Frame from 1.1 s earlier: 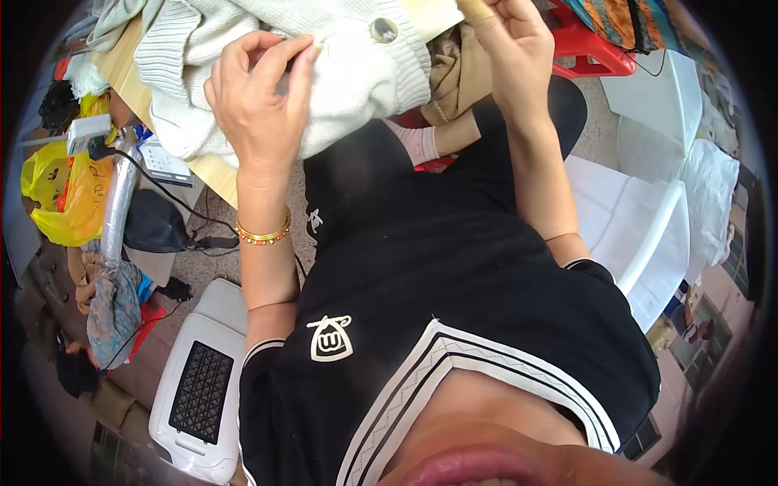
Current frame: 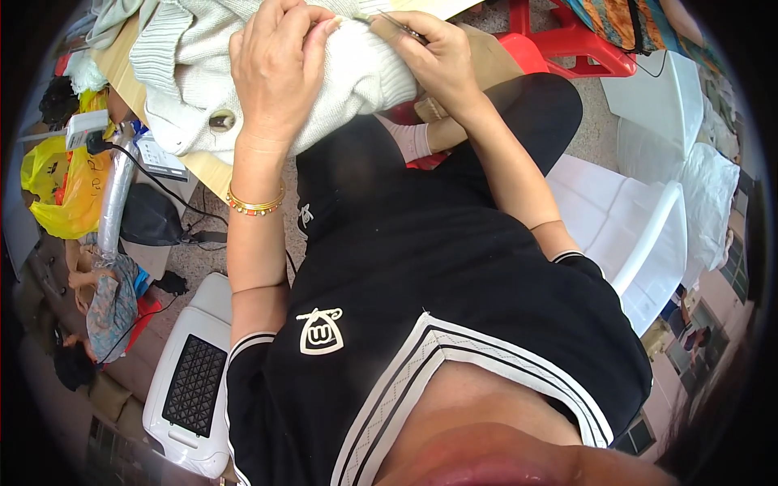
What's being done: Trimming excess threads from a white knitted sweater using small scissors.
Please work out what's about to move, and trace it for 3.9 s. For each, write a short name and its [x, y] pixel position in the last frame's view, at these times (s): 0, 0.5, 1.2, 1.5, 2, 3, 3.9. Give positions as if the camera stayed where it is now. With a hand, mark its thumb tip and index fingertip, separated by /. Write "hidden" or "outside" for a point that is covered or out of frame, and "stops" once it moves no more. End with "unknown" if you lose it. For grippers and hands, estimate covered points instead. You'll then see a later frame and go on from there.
white knitted sweater: [319, 70] [292, 81] [286, 88] [285, 86] [290, 90] [274, 92] [265, 12]
small thread scissors: [404, 28] [407, 28] [331, 48] [312, 47] [364, 38] [316, 38] [315, 64]
left hand: [334, 23]/[324, 17] [290, 62]/[269, 53] [266, 46]/[268, 39] [260, 44]/[269, 35] [291, 57]/[283, 39] [257, 81]/[247, 69] [286, 85]/[278, 83]
right hand: [379, 33]/[373, 18] [381, 29]/[378, 21] [338, 69]/[326, 37] [328, 64]/[307, 36] [358, 57]/[350, 26] [311, 65]/[295, 32] [321, 80]/[292, 50]

